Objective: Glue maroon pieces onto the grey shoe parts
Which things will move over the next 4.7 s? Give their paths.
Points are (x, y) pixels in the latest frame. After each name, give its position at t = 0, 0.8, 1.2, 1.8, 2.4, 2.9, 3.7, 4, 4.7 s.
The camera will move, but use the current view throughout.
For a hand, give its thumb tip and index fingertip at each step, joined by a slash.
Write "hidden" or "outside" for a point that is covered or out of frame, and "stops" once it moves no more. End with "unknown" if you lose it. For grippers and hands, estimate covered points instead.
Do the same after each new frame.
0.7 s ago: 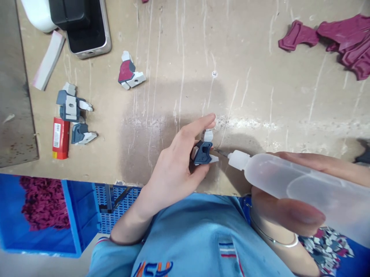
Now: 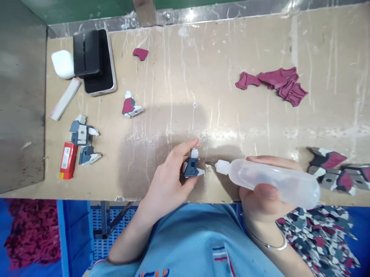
clear glue bottle: (269, 180) (285, 128) (286, 131) stops
grey shoe part: (193, 166) (190, 168) (191, 170) (201, 170) (201, 166) (199, 166) (203, 165) (209, 169) (209, 172)
maroon piece: (295, 94) (295, 94) (289, 90) (312, 166) (206, 167) (200, 166) (202, 168) (208, 176) (211, 178)
left hand: (194, 173)/(198, 142) (192, 169)/(188, 146) (193, 171)/(189, 147) (203, 172)/(200, 144) (202, 174)/(206, 143) (204, 179)/(205, 149) (207, 177)/(202, 147) (206, 177)/(210, 165) (208, 176)/(204, 167)
right hand: (257, 183)/(243, 162) (347, 120)/(269, 149) (295, 96)/(289, 97) (309, 168)/(307, 157) (209, 181)/(204, 174) (208, 176)/(199, 177) (210, 175)/(219, 182) (209, 181)/(218, 156) (204, 175)/(215, 170)

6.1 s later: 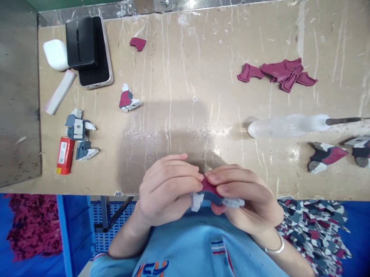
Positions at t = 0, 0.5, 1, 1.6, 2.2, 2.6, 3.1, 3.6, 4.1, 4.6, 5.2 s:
clear glue bottle: (288, 126) (288, 126) (288, 126) (288, 126) (288, 126) (288, 126) (269, 89) (266, 147) (317, 158) (314, 176) (296, 169)
grey shoe part: (213, 196) (211, 189) (214, 168) (269, 164) (326, 158) stops
maroon piece: (209, 186) (208, 180) (211, 173) (263, 162) (327, 157) stops
grey and maroon shoe part: (128, 99) (128, 99) (128, 99) (129, 96) (155, 139) (180, 156) (182, 150) (188, 154) (186, 146) (178, 145) (165, 137)
left hand: (198, 183)/(201, 191) (195, 179)/(202, 185) (206, 185)/(203, 151) (142, 126)/(132, 95) (165, 138)/(168, 126) (185, 150)/(189, 133) (189, 158)/(183, 126) (195, 164)/(189, 130) (189, 153)/(193, 124) (182, 156)/(186, 120) (173, 151)/(165, 114)
right hand: (210, 202)/(211, 192) (211, 191)/(206, 191) (215, 178)/(238, 173) (254, 169)/(288, 159) outside/(301, 161) (319, 118)/(253, 136) (251, 98)/(268, 74) (275, 160)/(266, 139) (368, 168)/(313, 148) unknown

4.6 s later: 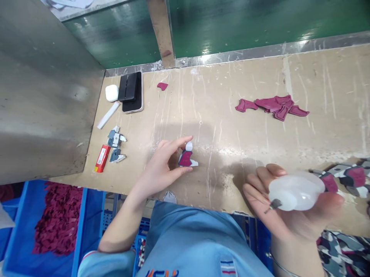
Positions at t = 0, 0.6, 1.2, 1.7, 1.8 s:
clear glue bottle: (296, 191) (281, 184) (289, 179) (294, 176) (296, 177)
grey and maroon shoe part: (186, 158) (176, 150) (164, 132) stops
grey shoe part: (116, 140) (116, 140) (117, 142) (141, 150) (143, 153)
left hand: (189, 166)/(193, 138) (182, 162)/(178, 132) (126, 145)/(127, 134) (146, 156)/(144, 139) (148, 158)/(151, 144)
right hand: (349, 196)/(280, 180) (314, 172)/(267, 173) (333, 165)/(276, 168) (342, 162)/(283, 166) (337, 162)/(281, 165)

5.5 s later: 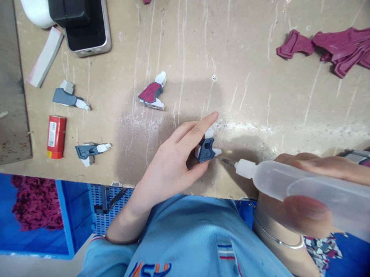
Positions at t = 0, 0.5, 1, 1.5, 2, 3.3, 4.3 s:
clear glue bottle: hidden hidden (337, 178) (357, 123) stops
grey shoe part: (206, 148) (206, 149) (206, 149) (182, 128) (181, 139) (215, 167) (215, 172)
maroon piece: outside outside outside outside (352, 57) (237, 182) (213, 175)
left hand: (202, 156)/(226, 116) (201, 157)/(227, 118) (200, 157)/(224, 118) (185, 131)/(195, 98) (184, 141)/(185, 95) (217, 181)/(231, 132) (214, 182)/(214, 129)

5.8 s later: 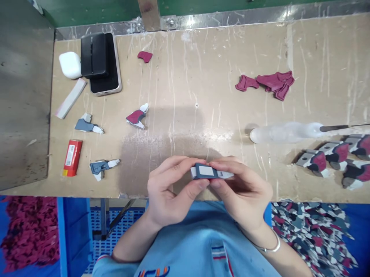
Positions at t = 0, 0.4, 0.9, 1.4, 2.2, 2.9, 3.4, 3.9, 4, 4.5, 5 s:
grey shoe part: (209, 172) (208, 174) (225, 186) (221, 192) (228, 195) (236, 180) (284, 165) (322, 154) (345, 150) (350, 153) (350, 153)
maroon piece: hidden (209, 179) (220, 178) (216, 182) (228, 183) (234, 179) (284, 161) (328, 153) (352, 149) (354, 153) (354, 153)
left hand: (214, 179)/(212, 166) (211, 173)/(209, 168) (221, 202)/(213, 172) (208, 190)/(213, 191) (214, 189)/(225, 199) (215, 194)/(236, 167) (139, 129)/(144, 120) (154, 76)/(153, 79) (166, 78)/(162, 82) (167, 150)/(183, 141) (166, 171)/(180, 162)
right hand: (205, 177)/(209, 166) (203, 189)/(205, 164) (220, 200)/(224, 173) (217, 205)/(218, 187) (227, 203)/(233, 191) (226, 183)/(305, 178) (281, 170)/(285, 165) (319, 163)/(316, 157) (341, 164)/(349, 155) outside outside

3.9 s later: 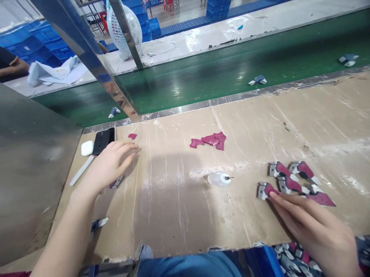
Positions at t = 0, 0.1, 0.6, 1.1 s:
grey shoe part: (267, 192) (278, 187) (279, 190) (279, 190)
maroon piece: (270, 190) (282, 185) (283, 189) (283, 189)
grey shoe part: (258, 80) (258, 80) (267, 86) (276, 93)
left hand: (135, 154)/(138, 150) (141, 154)/(144, 151) (142, 205)/(155, 195) (144, 225)/(155, 214)
right hand: (272, 200)/(264, 195) (288, 199)/(281, 191) (229, 93)/(231, 82) (292, 78)/(265, 92)

